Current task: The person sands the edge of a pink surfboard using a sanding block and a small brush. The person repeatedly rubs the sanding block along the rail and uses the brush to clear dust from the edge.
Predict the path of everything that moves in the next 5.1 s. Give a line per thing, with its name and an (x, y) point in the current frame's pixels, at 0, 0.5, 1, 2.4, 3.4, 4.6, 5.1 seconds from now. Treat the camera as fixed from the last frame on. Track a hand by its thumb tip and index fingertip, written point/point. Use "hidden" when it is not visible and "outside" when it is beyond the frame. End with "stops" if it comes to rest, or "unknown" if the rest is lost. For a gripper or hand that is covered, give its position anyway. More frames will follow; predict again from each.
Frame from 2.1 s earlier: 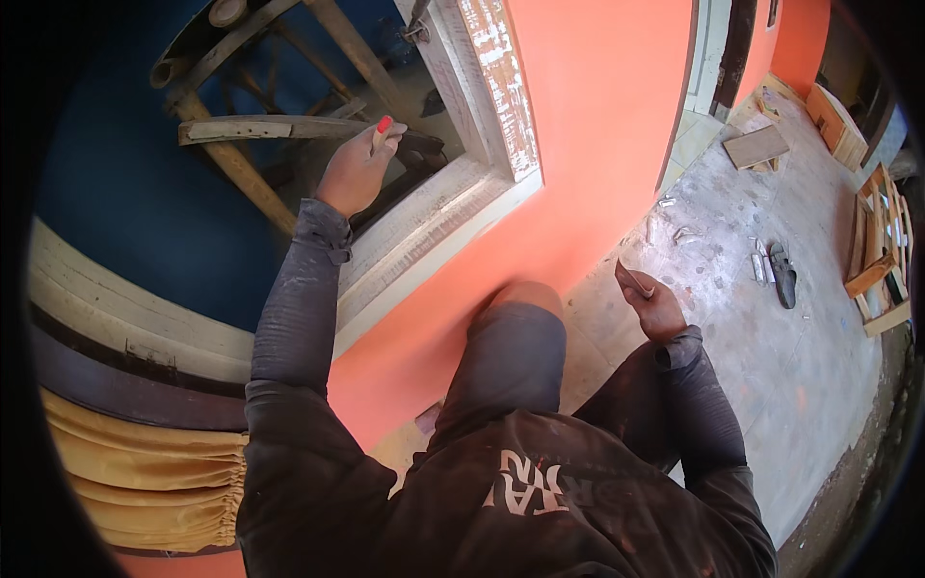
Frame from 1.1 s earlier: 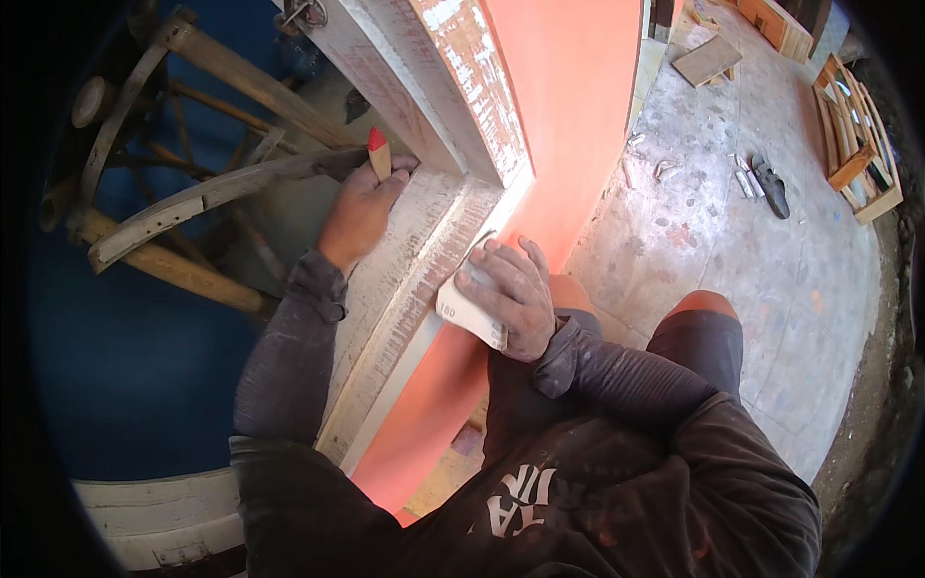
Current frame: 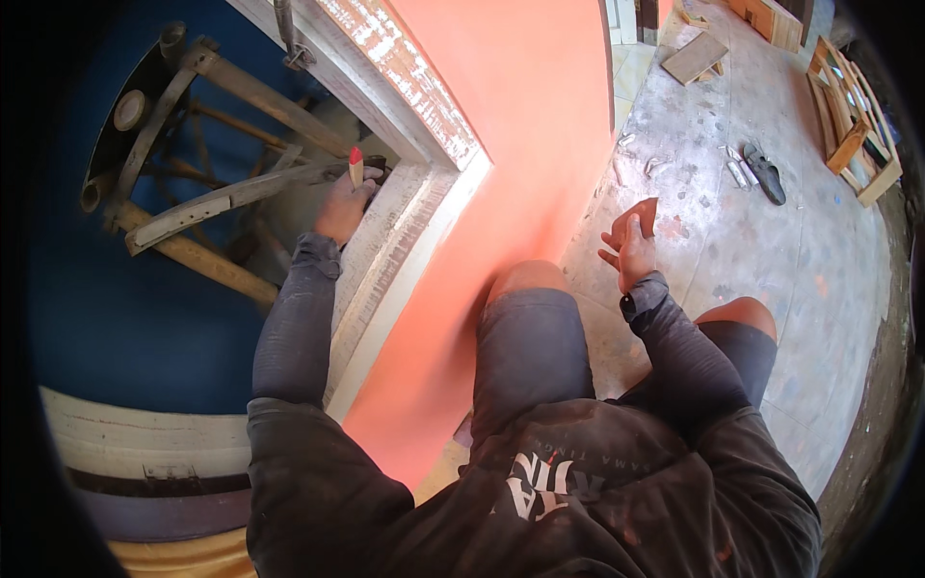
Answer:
wooden paintbrush with red tip: (357, 173) (335, 183) (357, 175) (354, 167) (356, 163) (367, 158) (357, 162)
maroon sandpaper with white backing: (634, 221) (606, 201) (443, 268) (426, 302) (413, 315) (484, 214) (414, 319)
left hand: (373, 183)/(381, 178) (346, 188)/(347, 187) (377, 174)/(387, 163) (378, 170)/(383, 162) (381, 165)/(391, 153) stops
right hand: (631, 212)/(628, 214) (599, 209)/(603, 182) (440, 274)/(423, 243) (437, 284)/(419, 253) (426, 303)/(404, 278) (454, 249)/(445, 217) (426, 302)/(406, 274)

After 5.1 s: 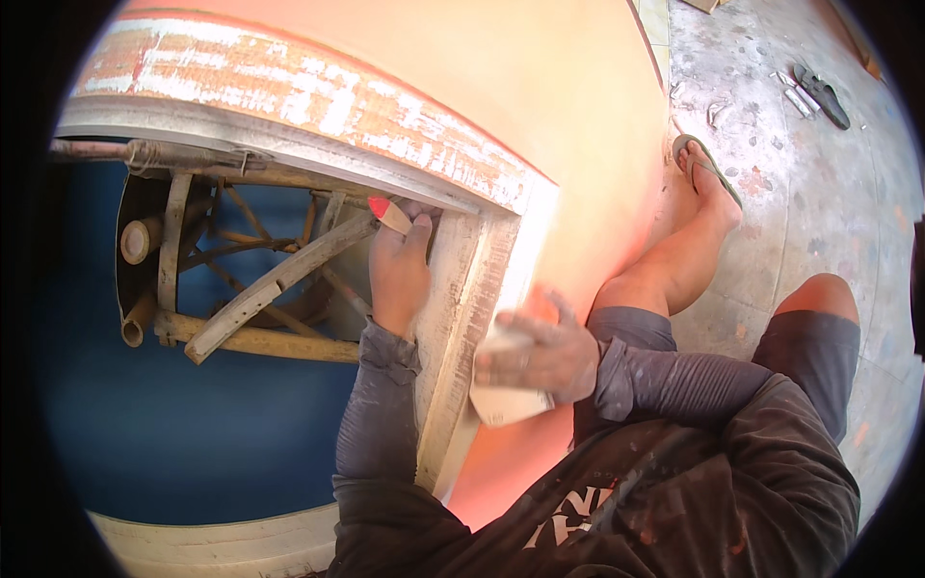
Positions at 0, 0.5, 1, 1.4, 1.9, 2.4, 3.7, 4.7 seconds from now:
wooden paintbrush with red tip: (396, 220) (404, 213) (401, 214) (397, 220) (377, 261) (394, 240) (409, 214) (394, 230)
maroon sandpaper with white backing: (510, 380) (549, 275) (533, 314) (517, 364) (566, 239) (516, 354) (578, 244) (538, 329)
left hand: (424, 215)/(436, 198) (431, 213)/(442, 197) (428, 214)/(439, 201) (424, 215)/(432, 197) (357, 251)/(375, 216) (423, 222)/(425, 201) (438, 207)/(447, 196) (423, 214)/(430, 199)
right hand: (520, 353)/(490, 334) (539, 307)/(510, 274) (531, 324)/(512, 289) (529, 330)/(503, 309) (542, 284)/(523, 246) (531, 331)/(498, 318) (553, 280)/(527, 255) (540, 332)/(511, 313)

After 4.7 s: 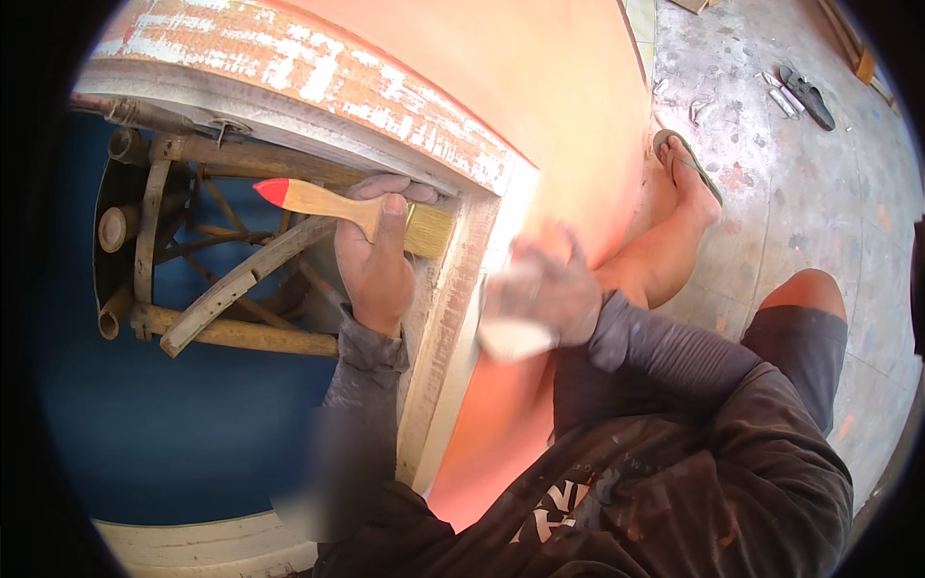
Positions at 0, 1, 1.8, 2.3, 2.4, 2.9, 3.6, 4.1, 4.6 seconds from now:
wooden paintbrush with red tip: (367, 214) (360, 216) (365, 214) (379, 223) (395, 233) (481, 216) (461, 223) (454, 245) (489, 278)
maroon sandpaper with white backing: (515, 318) (495, 364) (627, 134) (588, 158) (583, 167) (538, 240) (516, 267) (511, 262) (523, 222)
left hand: (397, 197)/(404, 184) (391, 200)/(399, 186) (395, 199)/(403, 184) (417, 217)/(419, 202) (432, 224)/(429, 201) (507, 261)/(493, 194) (490, 244)/(480, 180) (501, 286)/(483, 207) (512, 287)/(506, 259)
right hand: (516, 321)/(486, 301) (506, 338)/(476, 319) (618, 141)/(607, 122) (592, 166)/(569, 143) (581, 185)/(562, 153) (520, 277)/(520, 247) (528, 271)/(534, 251) (519, 271)/(507, 259) (518, 274)/(522, 242)

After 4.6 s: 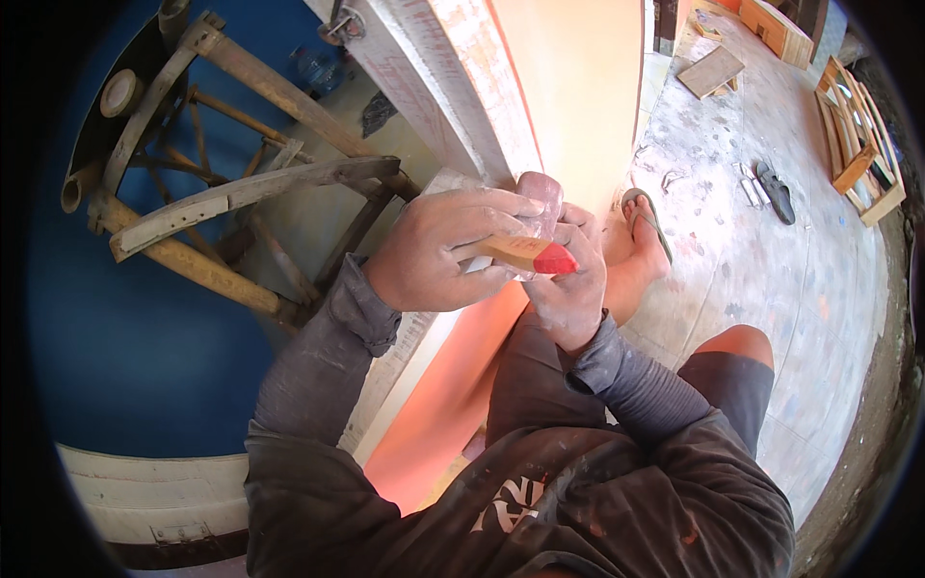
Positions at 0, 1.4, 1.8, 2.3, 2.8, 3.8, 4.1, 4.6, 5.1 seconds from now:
wooden paintbrush with red tip: (499, 250) (450, 207) (453, 206) (446, 195) (445, 194) (451, 220) (459, 227) (481, 246) (489, 241)
maroon sandpaper with white backing: (536, 214) (521, 224) (522, 225) (517, 217) (517, 214) (520, 227) (521, 233) (530, 249) (538, 253)
left hand: (514, 264)/(521, 237) (496, 228)/(489, 193) (496, 224)/(489, 183) (489, 213)/(481, 172) (488, 209)/(479, 162) (493, 220)/(492, 181) (497, 226)/(498, 188) (504, 244)/(511, 213) (508, 258)/(511, 227)
right hand: (511, 261)/(525, 232) (527, 244)/(535, 222) (527, 246)/(537, 234) (530, 242)/(536, 215) (543, 228)/(567, 226) (534, 236)/(533, 212) (532, 235)/(529, 231) (521, 262)/(518, 238) (523, 264)/(520, 255)

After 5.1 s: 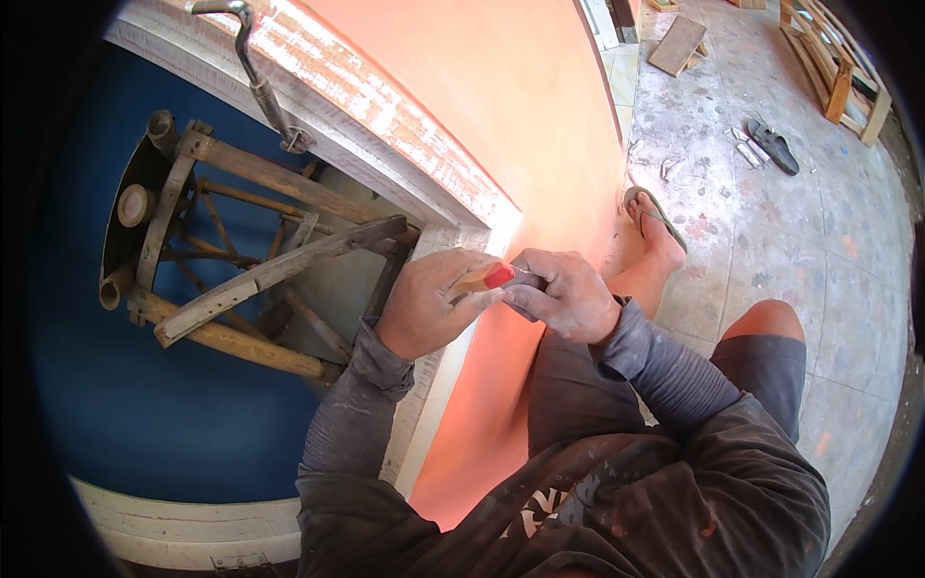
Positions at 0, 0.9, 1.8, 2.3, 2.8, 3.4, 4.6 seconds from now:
wooden paintbrush with red tip: (474, 282) (473, 284) (453, 277) (435, 267) (414, 255) (410, 256) (406, 253)
maroon sandpaper with white backing: (522, 282) (521, 286) (511, 269) (524, 259) (503, 274) (518, 264) (503, 276)
left hand: (494, 293)/(491, 266) (490, 291)/(490, 271) (472, 273)/(473, 261) (458, 259)/(461, 248) (445, 245)/(445, 238) (443, 247)/(443, 241) (437, 249)/(438, 236)
right hand: (511, 295)/(510, 287) (502, 300)/(496, 292) (505, 286)/(503, 261) (545, 263)/(534, 251) (504, 287)/(514, 273) (514, 282)/(503, 251) (495, 305)/(489, 253)

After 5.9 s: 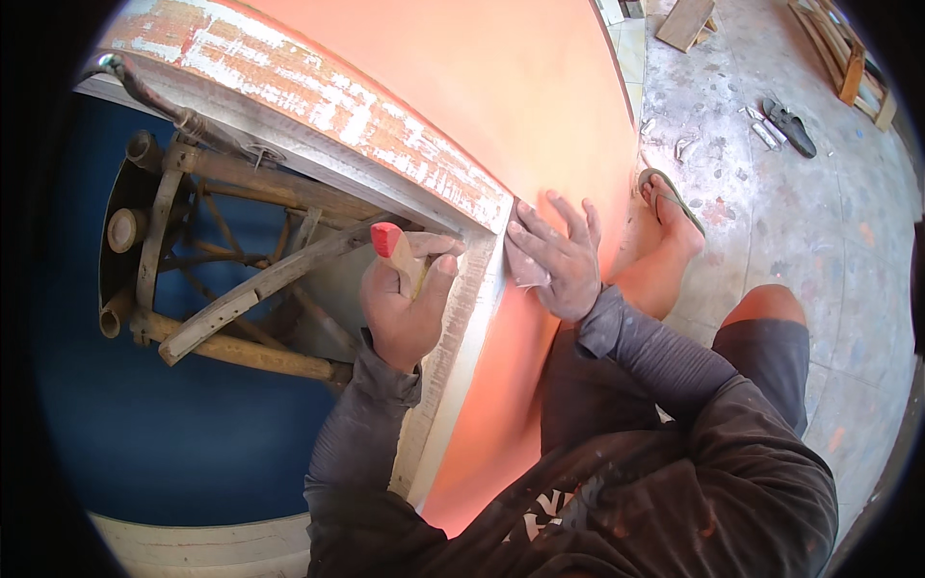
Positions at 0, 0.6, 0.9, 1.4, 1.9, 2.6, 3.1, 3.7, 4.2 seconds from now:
maroon sandpaper with white backing: (526, 254) (511, 273) (510, 303) (525, 249) (498, 303) (503, 305) (519, 274) (499, 305) (529, 242)
right hand: (522, 271)/(505, 233) (505, 294)/(486, 257) (508, 307)/(488, 280) (516, 272)/(502, 234) (503, 302)/(484, 271) (506, 306)/(487, 271) (511, 290)/(497, 248) (502, 310)/(480, 279) (518, 263)/(505, 228)

